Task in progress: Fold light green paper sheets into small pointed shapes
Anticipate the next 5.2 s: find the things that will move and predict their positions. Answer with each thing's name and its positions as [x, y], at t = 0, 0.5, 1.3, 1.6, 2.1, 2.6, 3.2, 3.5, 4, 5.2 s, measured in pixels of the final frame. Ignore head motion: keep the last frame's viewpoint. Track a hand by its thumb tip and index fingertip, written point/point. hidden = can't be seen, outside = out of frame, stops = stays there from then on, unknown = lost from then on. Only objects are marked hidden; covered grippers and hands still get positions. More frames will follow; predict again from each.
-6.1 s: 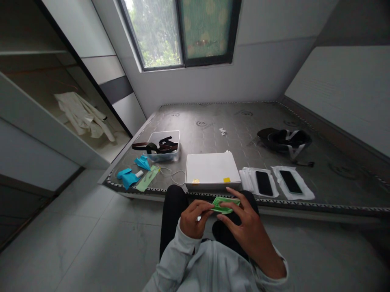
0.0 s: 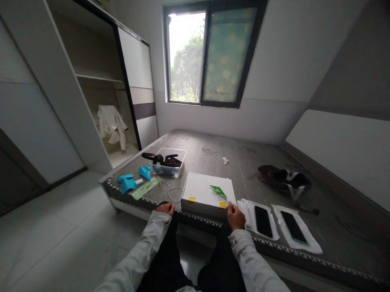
light green origami paper: [219, 192] [215, 189] [212, 199] [209, 204] [209, 207] [205, 203] [203, 201] [206, 202] [200, 205] [201, 209]
left hand: [174, 204]/[172, 209] [176, 205]/[175, 210] [187, 206]/[185, 212] [206, 208]/[209, 206] [206, 207]/[206, 201] [203, 202]/[204, 201] [197, 198]/[196, 200] [192, 194]/[192, 196] [186, 196]/[188, 195] [192, 196]/[194, 198]
right hand: [229, 203]/[227, 209] [218, 192]/[217, 190] [214, 203]/[212, 203] [210, 207]/[209, 207] [210, 208]/[214, 210] [207, 205]/[213, 211] [217, 205]/[218, 206] [222, 206]/[222, 206] [216, 208]/[212, 209] [203, 212]/[204, 214]

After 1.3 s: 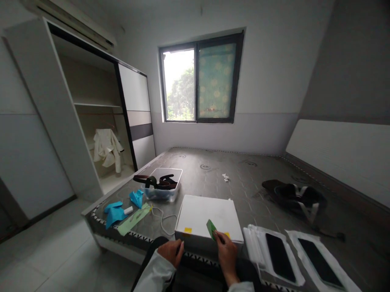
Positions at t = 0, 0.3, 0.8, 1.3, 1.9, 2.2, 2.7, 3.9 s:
light green origami paper: [212, 230] [208, 237] [209, 242] [203, 236] [200, 234] [204, 235] [197, 241] [198, 246]
left hand: [181, 242]/[180, 251] [205, 244]/[208, 240] [204, 242]/[204, 234] [201, 236]/[202, 233] [193, 230]/[193, 232] [187, 225]/[188, 227] [179, 228]/[182, 226] [187, 228]/[190, 230]
right hand: [214, 235]/[213, 235] [209, 242]/[209, 242] [210, 244]/[214, 246] [205, 240]/[213, 247] [217, 238]/[219, 240] [223, 239]/[224, 239] [216, 243]/[213, 245] [201, 250]/[203, 254]

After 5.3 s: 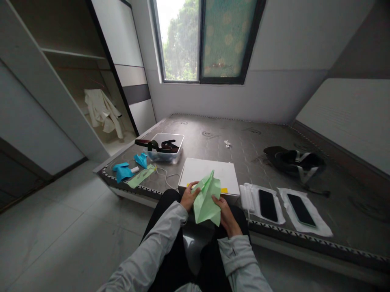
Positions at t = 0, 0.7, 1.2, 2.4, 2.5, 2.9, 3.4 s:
light green origami paper: [207, 200] [207, 201] [208, 202] [208, 204] [208, 201] [211, 193] [219, 193]
left hand: [200, 187]/[199, 183] [193, 189]/[193, 185] [198, 193]/[195, 193] [191, 190]/[189, 192] [189, 189]/[188, 191] [191, 188]/[192, 192] [197, 198]/[201, 197]
right hand: [213, 196]/[209, 194] [221, 197]/[217, 195] [220, 198]/[217, 197] [225, 200]/[226, 197] [230, 197]/[227, 193] [227, 195]/[220, 194] [222, 193]/[221, 187]

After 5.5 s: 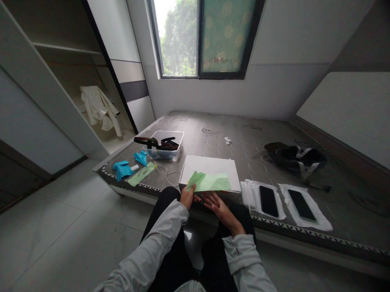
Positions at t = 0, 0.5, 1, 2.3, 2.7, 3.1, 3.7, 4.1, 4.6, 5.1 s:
light green origami paper: [208, 182] [216, 193] [218, 191] [211, 189] [214, 190] [210, 188] [213, 198] [213, 200] [211, 196] [207, 198]
right hand: [215, 203]/[209, 192] [219, 193]/[216, 190] [221, 195]/[219, 194] [210, 200]/[213, 189] [216, 195]/[218, 196] [213, 197]/[223, 183] [219, 192]/[216, 191] [215, 196]/[214, 192] [212, 198]/[211, 196] [210, 198]/[211, 195]

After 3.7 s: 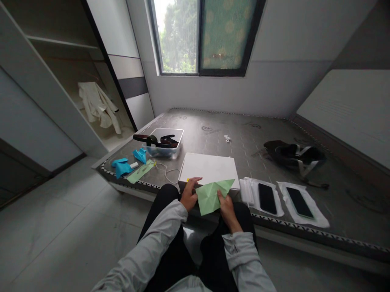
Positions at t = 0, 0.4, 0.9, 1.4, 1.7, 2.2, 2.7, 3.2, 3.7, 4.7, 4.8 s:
light green origami paper: [211, 195] [211, 197] [210, 194] [206, 195] [205, 189] [203, 191] [202, 188] [203, 187] [206, 194] [206, 198] [206, 198]
left hand: [196, 194]/[202, 180] [206, 200]/[211, 199] [205, 193]/[202, 189] [203, 190]/[202, 190] [202, 188]/[201, 189] [206, 189]/[205, 187] [206, 189]/[206, 188] [207, 192]/[206, 188] [206, 193]/[207, 195] [196, 196]/[204, 190] [196, 194]/[203, 191]
right hand: [217, 190]/[214, 189] [214, 194]/[213, 190] [211, 195]/[210, 193] [209, 195]/[210, 192] [210, 194]/[211, 188] [204, 198]/[206, 187] [204, 199]/[206, 186] [205, 199]/[205, 186] [209, 197]/[206, 187] [215, 201]/[210, 191] [216, 200]/[210, 191]

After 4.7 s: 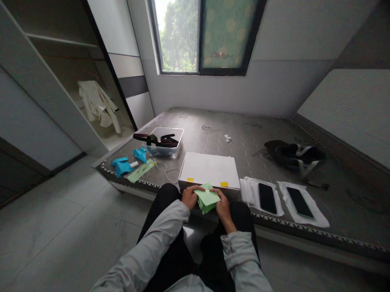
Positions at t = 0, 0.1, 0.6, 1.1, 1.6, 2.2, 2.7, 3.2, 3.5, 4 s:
left hand: [196, 195]/[204, 190] [196, 194]/[203, 190] [202, 186]/[204, 187] [201, 189]/[199, 183] [202, 185]/[204, 188] [204, 189]/[200, 182] [204, 198]/[209, 192] [206, 197]/[209, 193] [205, 192]/[204, 189] [201, 188]/[200, 193]
right hand: [216, 201]/[211, 190] [216, 199]/[210, 191] [217, 193]/[211, 188] [209, 201]/[210, 186] [211, 194]/[210, 193] [216, 191]/[214, 187] [215, 193]/[214, 191] [214, 193]/[214, 190] [211, 195]/[210, 193] [207, 199]/[212, 185]

